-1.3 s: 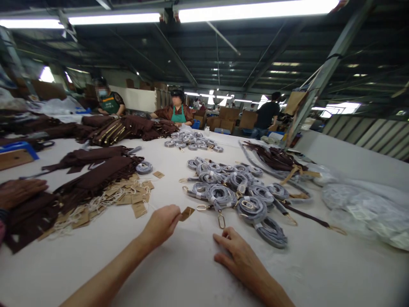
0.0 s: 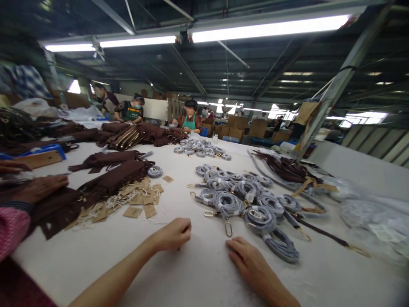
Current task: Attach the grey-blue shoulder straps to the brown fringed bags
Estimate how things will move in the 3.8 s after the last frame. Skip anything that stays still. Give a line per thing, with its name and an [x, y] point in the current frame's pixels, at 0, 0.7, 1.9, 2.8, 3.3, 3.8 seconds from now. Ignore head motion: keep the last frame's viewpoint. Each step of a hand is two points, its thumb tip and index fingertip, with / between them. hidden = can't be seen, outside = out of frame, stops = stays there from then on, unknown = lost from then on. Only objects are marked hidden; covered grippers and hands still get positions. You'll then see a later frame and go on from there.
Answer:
coiled grey-blue shoulder strap with gold clasps: [228, 205] [228, 205] [226, 196] [178, 218] [183, 225] [185, 225]
left hand: [188, 233]/[187, 236] [213, 237]/[207, 239] [218, 192]/[224, 191] [182, 197]/[188, 205] [180, 194]/[185, 203] [183, 195]/[190, 201]
right hand: [231, 252]/[224, 250] [222, 218]/[216, 218] [239, 194]/[235, 202] [192, 178]/[194, 184] [198, 194]/[199, 203] [204, 201]/[204, 209]

